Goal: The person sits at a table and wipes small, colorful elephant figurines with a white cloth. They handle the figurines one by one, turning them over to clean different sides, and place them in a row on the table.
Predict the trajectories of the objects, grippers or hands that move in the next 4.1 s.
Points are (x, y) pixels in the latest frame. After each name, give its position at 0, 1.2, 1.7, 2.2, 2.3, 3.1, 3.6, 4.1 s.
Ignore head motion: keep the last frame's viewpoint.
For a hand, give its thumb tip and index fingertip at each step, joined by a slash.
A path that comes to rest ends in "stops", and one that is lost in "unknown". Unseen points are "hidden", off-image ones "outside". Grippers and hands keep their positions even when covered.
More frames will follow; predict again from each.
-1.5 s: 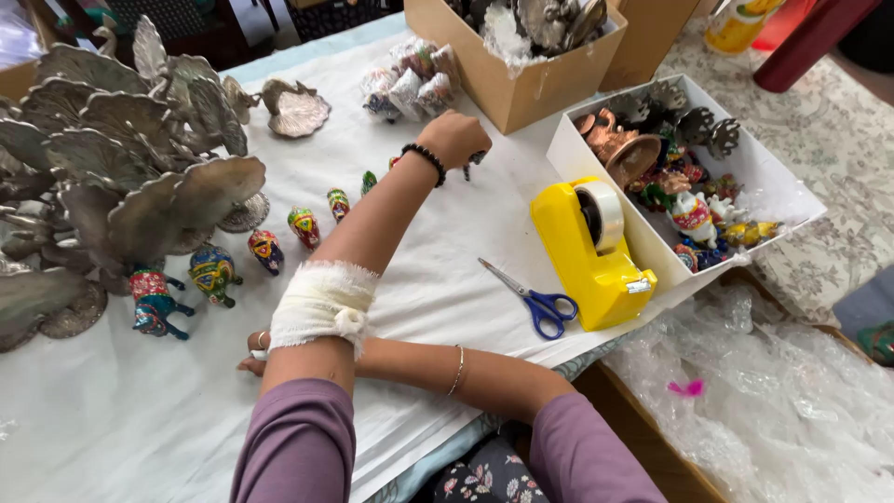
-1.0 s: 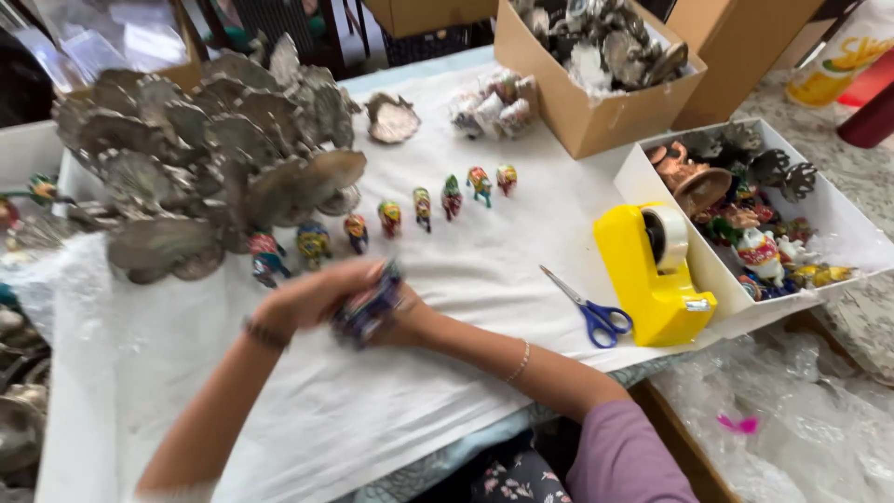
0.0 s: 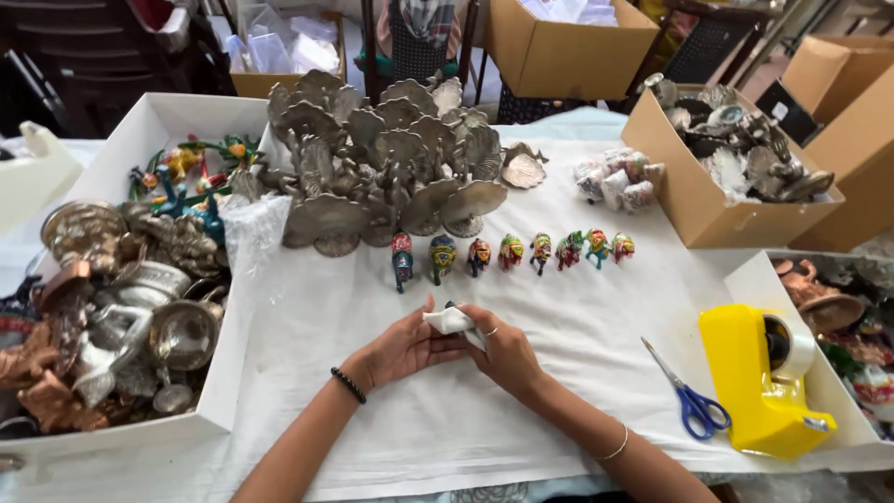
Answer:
dark blue painted elephant figurine: (454, 313) (471, 339) (444, 337) (465, 342) (467, 341) (483, 332) stops
white wiping cloth: (451, 323) (491, 296) (450, 327) (479, 332) (484, 324) (535, 310) (542, 316) (539, 290)
left hand: (428, 297)/(468, 325) (458, 350)/(472, 334) (465, 349)/(470, 347) (471, 354)/(478, 346) (468, 353)/(475, 346) (475, 348)/(480, 339) stops
right hand: (461, 339)/(463, 304) (501, 300)/(492, 310) (461, 337)/(456, 298) (483, 317)/(478, 312) (498, 302)/(497, 303) (532, 295)/(538, 263) (561, 324)/(538, 297) (566, 291)/(556, 276)

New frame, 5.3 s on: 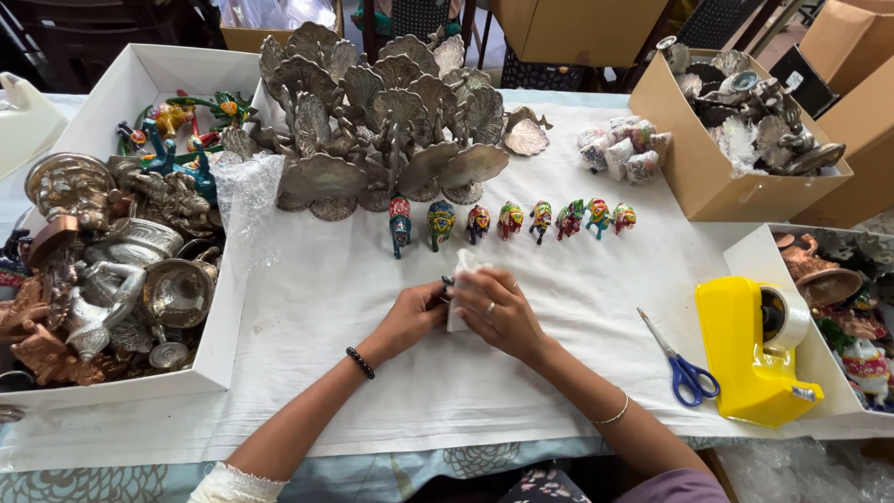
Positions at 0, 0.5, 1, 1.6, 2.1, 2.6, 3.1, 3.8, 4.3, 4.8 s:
dark blue painted elephant figurine: (447, 289) (459, 299) (464, 308) (458, 306) (464, 305) (466, 306) (457, 301) (453, 292) (449, 291) (463, 301)
white wiping cloth: (465, 286) (470, 316) (485, 318) (477, 324) (483, 304) (488, 303) (472, 314) (463, 305) (471, 302) (465, 280)
left hand: (450, 308)/(458, 303) (448, 322)/(462, 304) (457, 320)/(470, 294) (456, 321)/(467, 298) (467, 326)/(462, 313) (467, 327)/(466, 313) (452, 317)/(455, 309) (449, 293)/(450, 269) (457, 299)/(447, 275) (449, 292)/(431, 304)
right hand: (457, 315)/(451, 299) (456, 310)/(461, 287) (474, 282)/(464, 290) (462, 311)/(456, 277) (470, 282)/(462, 293) (473, 280)/(464, 297) (452, 338)/(450, 282) (460, 322)/(452, 259) (459, 311)/(448, 268) (471, 294)/(464, 266)

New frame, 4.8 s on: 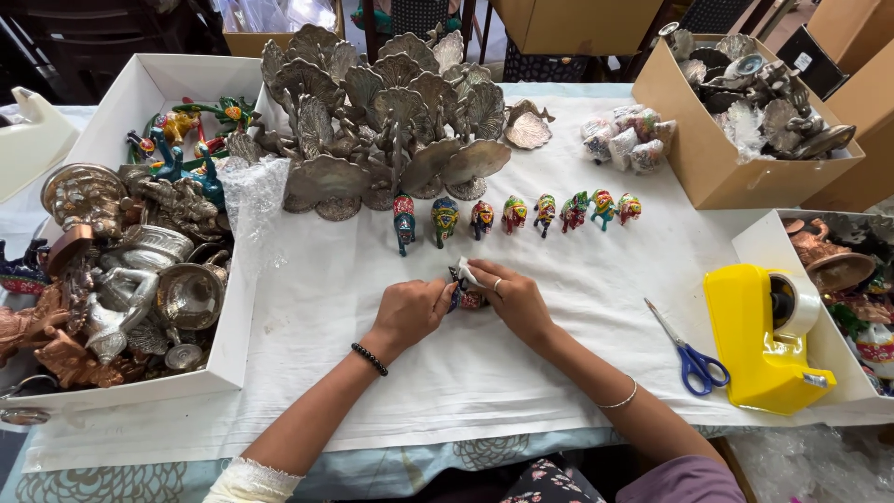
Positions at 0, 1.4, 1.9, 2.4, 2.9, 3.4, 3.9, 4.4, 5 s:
dark blue painted elephant figurine: (468, 296) (472, 300) (453, 292) (444, 289) (467, 292) (445, 283) (445, 298) (453, 299) (465, 294)
white wiping cloth: (469, 275) (510, 258) (468, 294) (464, 288) (500, 268) (468, 300) (462, 298) (472, 294) (456, 303)
left hand: (454, 288)/(436, 300) (452, 289)/(440, 303) (449, 284)/(439, 298) (433, 271)/(433, 293) (451, 281)/(444, 274) (451, 299)/(453, 274) (456, 300)/(444, 293) (463, 316)/(462, 276) (454, 317)/(459, 286)
right hand: (476, 289)/(468, 261) (504, 260)/(507, 249) (464, 322)/(456, 298) (459, 314)/(459, 284) (495, 267)/(499, 259) (470, 314)/(453, 275) (462, 328)/(457, 281) (466, 315)/(468, 288) (460, 328)/(456, 319)

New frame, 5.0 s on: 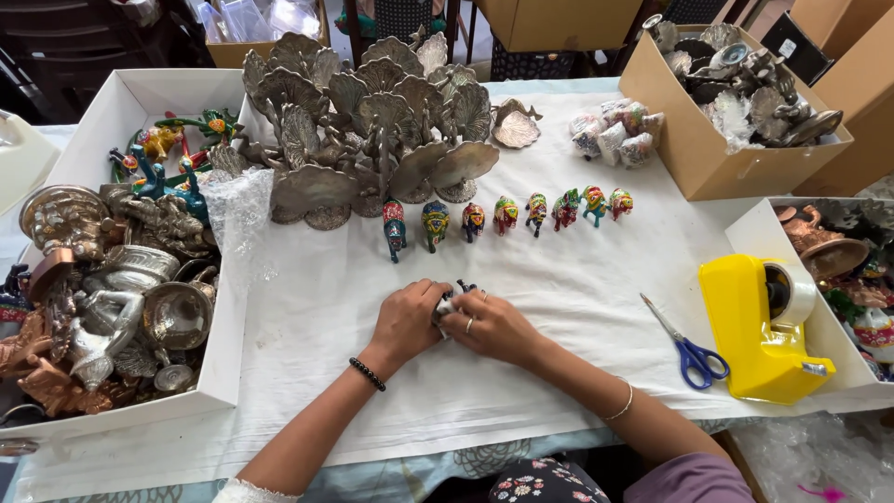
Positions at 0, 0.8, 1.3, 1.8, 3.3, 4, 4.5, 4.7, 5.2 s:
white wiping cloth: (446, 309) (461, 282) (462, 278) (452, 297) (458, 306) (457, 288) (457, 297) (481, 275) (483, 273)
left hand: (445, 323)/(447, 292) (457, 321)/(441, 268) (455, 320)/(442, 269) (452, 320)/(443, 271) (461, 331)/(466, 270) (458, 317)/(460, 274) (444, 297)/(447, 286) (450, 302)/(450, 289) (452, 304)/(449, 291)
right hand: (451, 334)/(446, 325) (465, 292)/(462, 280) (461, 302)/(456, 295) (453, 314)/(446, 307) (458, 313)/(455, 298) (465, 299)/(462, 284) (459, 311)/(450, 298) (473, 284)/(470, 273) (480, 282)/(478, 269)

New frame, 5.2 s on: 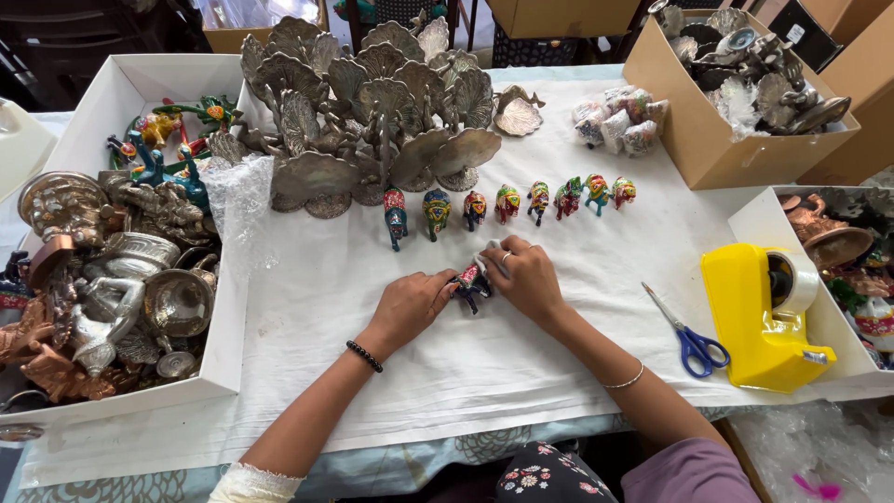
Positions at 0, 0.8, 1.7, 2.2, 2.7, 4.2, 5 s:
dark blue painted elephant figurine: (471, 282) (468, 285) (468, 292) (469, 289) (455, 291) stops
white wiping cloth: (487, 258) (485, 262) (480, 270) (485, 263) (469, 270) (467, 273) (472, 280)
left hand: (456, 289)/(453, 277) (455, 287)/(454, 275) (456, 297)/(459, 274) (464, 302)/(462, 275) (449, 288)/(450, 261) (456, 294)/(453, 242) (455, 295)/(462, 250)
right hand: (484, 268)/(482, 255) (481, 266)/(478, 256) (475, 276)/(472, 266) (482, 267)/(475, 257) (470, 281)/(463, 260) (457, 310)/(454, 263) (475, 292)/(464, 277)

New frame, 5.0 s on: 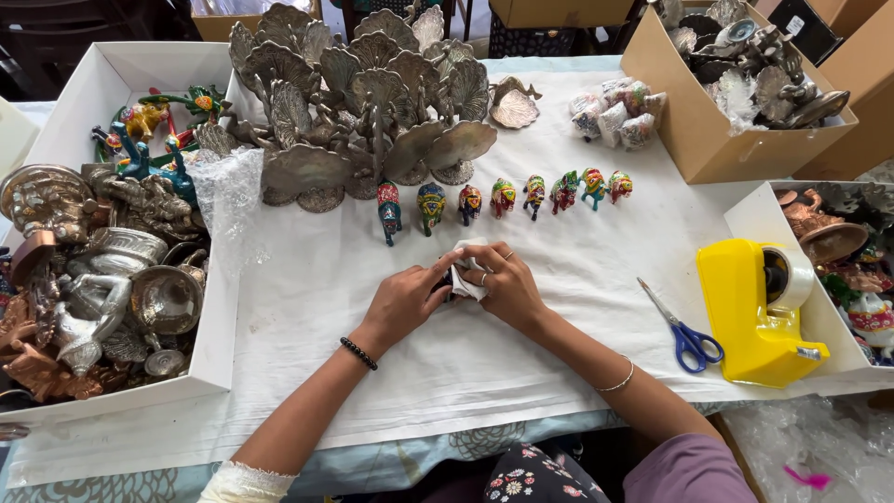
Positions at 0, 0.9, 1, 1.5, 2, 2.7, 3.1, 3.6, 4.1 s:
white wiping cloth: (468, 277) (483, 248) (482, 245) (467, 272) (461, 280) (459, 282) (465, 287) (473, 264) (458, 247)
right hand: (471, 289)/(459, 273) (489, 250)/(488, 242) (501, 241)/(500, 229) (467, 284)/(459, 251) (478, 292)/(450, 260) (481, 293)/(452, 254) (473, 291)/(451, 274) (478, 284)/(464, 260) (458, 292)/(455, 257)

